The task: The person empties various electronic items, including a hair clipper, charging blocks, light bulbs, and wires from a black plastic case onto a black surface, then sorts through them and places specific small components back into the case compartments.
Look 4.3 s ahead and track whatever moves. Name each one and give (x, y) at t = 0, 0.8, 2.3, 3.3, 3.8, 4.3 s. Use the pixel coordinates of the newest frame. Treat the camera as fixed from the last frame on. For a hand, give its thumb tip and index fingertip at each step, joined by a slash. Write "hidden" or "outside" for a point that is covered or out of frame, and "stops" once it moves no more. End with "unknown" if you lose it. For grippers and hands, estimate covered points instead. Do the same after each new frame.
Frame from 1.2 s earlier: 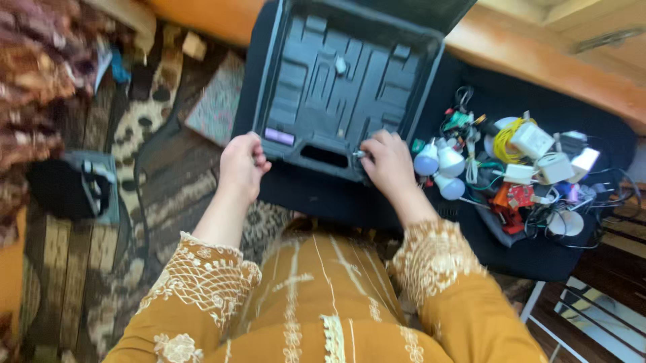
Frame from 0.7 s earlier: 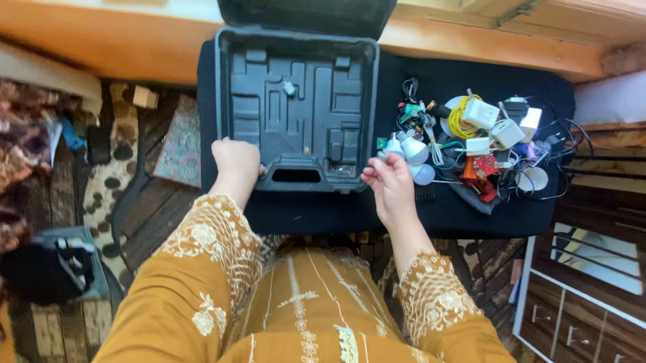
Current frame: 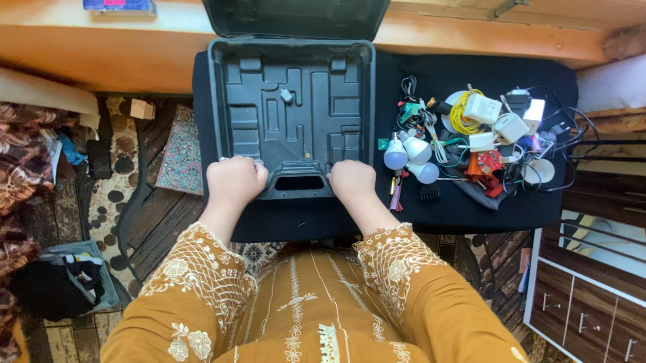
purple lighter: hidden hidden (312, 138) (245, 155) (245, 168) (327, 185)
small pale grey component: (287, 96) (287, 96) (290, 116) hidden hidden hidden
left hand: (259, 163)/(249, 173) (277, 148)/(269, 163) (306, 150)/(305, 143) (265, 153)/(262, 156) (265, 167)/(266, 170) (332, 176)/(347, 166)
right hand: (331, 175)/(340, 178) (327, 169)/(337, 171) (340, 170)/(340, 173) (340, 171)/(340, 173) (338, 164)/(344, 163) (383, 172)/(381, 176)

